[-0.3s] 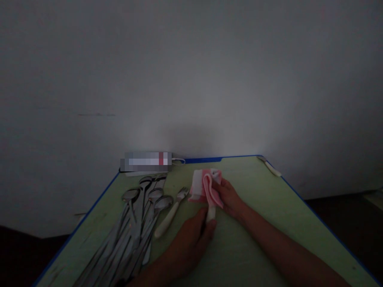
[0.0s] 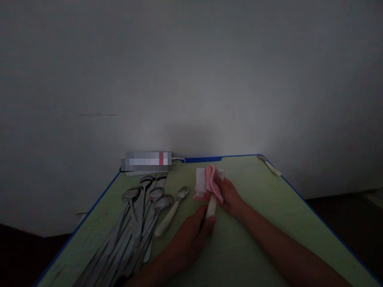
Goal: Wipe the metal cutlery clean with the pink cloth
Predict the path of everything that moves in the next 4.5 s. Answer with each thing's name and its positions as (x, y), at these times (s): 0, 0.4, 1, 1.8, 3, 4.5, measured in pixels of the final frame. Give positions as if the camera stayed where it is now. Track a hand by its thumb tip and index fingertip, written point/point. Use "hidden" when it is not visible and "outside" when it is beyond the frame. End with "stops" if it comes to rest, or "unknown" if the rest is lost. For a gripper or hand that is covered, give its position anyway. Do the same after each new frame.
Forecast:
pink and white striped cloth: (209, 183) (206, 185) (212, 180) (209, 183) (195, 192) (208, 191)
fork with cream handle: (212, 203) (211, 198) (212, 202) (212, 203) (206, 182) (212, 171)
left hand: (214, 219)/(216, 220) (211, 215)/(213, 221) (213, 216)/(214, 225) (214, 219)/(214, 228) (207, 216)/(211, 225) (196, 202)/(196, 214)
right hand: (217, 174)/(209, 177) (215, 178)/(209, 181) (219, 173)/(210, 173) (217, 176)/(209, 177) (205, 183)/(199, 187) (214, 170)/(209, 182)

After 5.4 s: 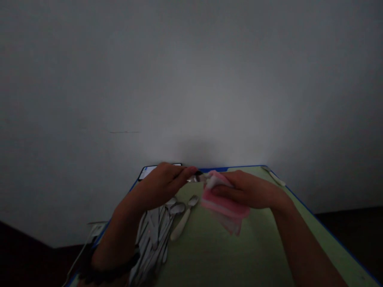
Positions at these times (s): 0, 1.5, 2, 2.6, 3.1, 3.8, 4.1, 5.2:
pink and white striped cloth: (224, 203) (229, 205) (235, 196) (234, 203) (228, 197) (232, 197) (224, 198) (234, 188)
fork with cream handle: (205, 179) hidden (214, 189) (215, 186) (214, 183) (213, 178) (212, 177) (208, 172)
left hand: (195, 171)/(187, 189) (218, 176)/(206, 191) (204, 177)/(196, 206) (213, 184)/(209, 191) (218, 181)/(213, 196) (200, 167)/(194, 185) (214, 177)/(208, 191) (187, 161)/(186, 184)
right hand: (217, 192)/(212, 195) (221, 192)/(227, 198) (230, 192)/(222, 189) (225, 195)/(226, 199) (220, 186)/(223, 191) (221, 188)/(221, 192) (213, 188)/(218, 194) (229, 185)/(223, 176)

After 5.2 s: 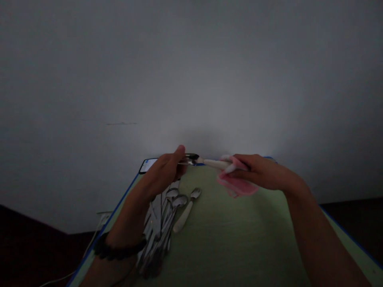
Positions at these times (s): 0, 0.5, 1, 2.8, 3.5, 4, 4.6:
pink and white striped cloth: (236, 179) (223, 182) (226, 178) (231, 192) (236, 196) (241, 193) (252, 209)
fork with cream handle: (207, 162) (212, 165) (218, 163) (211, 170) (220, 175) (236, 170) (277, 168)
left hand: (183, 150)/(184, 174) (199, 161)/(194, 178) (211, 169)/(202, 176) (196, 162)/(191, 176) (205, 166)/(203, 177) (216, 166)/(214, 173) (253, 210)/(260, 203)
right hand: (230, 175)/(224, 166) (219, 179)/(222, 180) (221, 168)/(225, 177) (219, 184)/(221, 189) (226, 188)/(227, 193) (236, 188)/(226, 172) (273, 174)/(269, 169)

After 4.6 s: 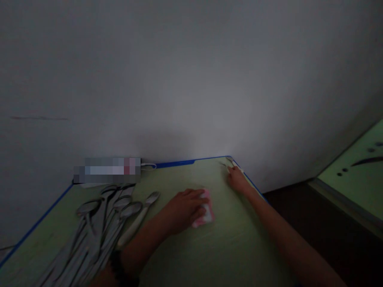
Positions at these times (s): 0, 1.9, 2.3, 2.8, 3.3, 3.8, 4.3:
pink and white striped cloth: (204, 209) (172, 197) (181, 187) (194, 168) (169, 208) (167, 202) (172, 194)
fork with cream handle: (227, 169) (219, 168) stops
fork with cream handle: (139, 218) hidden (153, 204) (154, 182) (145, 199) (136, 192) (135, 193)
right hand: (228, 174)/(225, 169) (170, 202)/(175, 183) (184, 179)/(185, 180) (196, 149)/(193, 151) (165, 200)/(160, 191) (169, 180)/(161, 185) (166, 181)/(162, 185)

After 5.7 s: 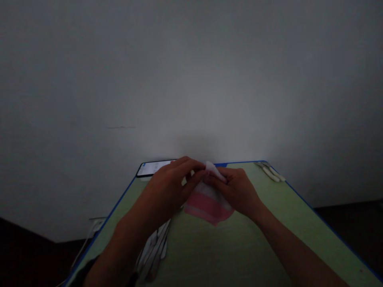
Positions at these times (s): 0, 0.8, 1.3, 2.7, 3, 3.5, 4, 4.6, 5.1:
pink and white striped cloth: (208, 198) (209, 199) (221, 204) (228, 214) (226, 218) (222, 219) (223, 218) (235, 212) (221, 203)
fork with cream handle: hidden (199, 171) (204, 179) (208, 191) (207, 191) (206, 190) (206, 189) (213, 193) (205, 184)
left hand: (205, 174)/(206, 170) (203, 175)/(193, 186) (192, 170)/(182, 190) (202, 194)/(204, 206) (204, 197)/(201, 210) (200, 201)/(203, 210) (208, 194)/(201, 206) (192, 193)/(196, 199) (203, 188)/(197, 200)
right hand: (206, 178)/(211, 186) (206, 181)/(208, 187) (212, 192)/(213, 193) (216, 200)/(214, 203) (213, 201)/(212, 205) (209, 200)/(218, 210) (206, 207)/(217, 203) (223, 196)/(226, 203) (212, 192)/(216, 192)

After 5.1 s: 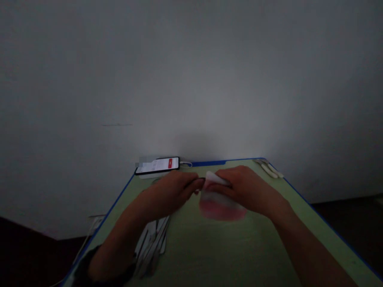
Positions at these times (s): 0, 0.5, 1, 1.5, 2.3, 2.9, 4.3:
pink and white striped cloth: (220, 200) (232, 210) (218, 209) (244, 208) (238, 204) (226, 206) (221, 202)
fork with cream handle: (204, 181) (209, 186) (206, 181) (209, 183) (215, 182) hidden hidden
left hand: (202, 185)/(196, 197) (195, 181)/(189, 189) (204, 183)/(194, 193) (192, 176)/(190, 185) (204, 175)/(198, 188) (216, 184)/(210, 197) (212, 177)/(205, 193)
right hand: (212, 189)/(216, 189) (222, 196)/(224, 200) (207, 188)/(216, 197) (230, 196)/(228, 196) (224, 191)/(221, 193) (214, 190)/(221, 194) (211, 185)/(212, 188)

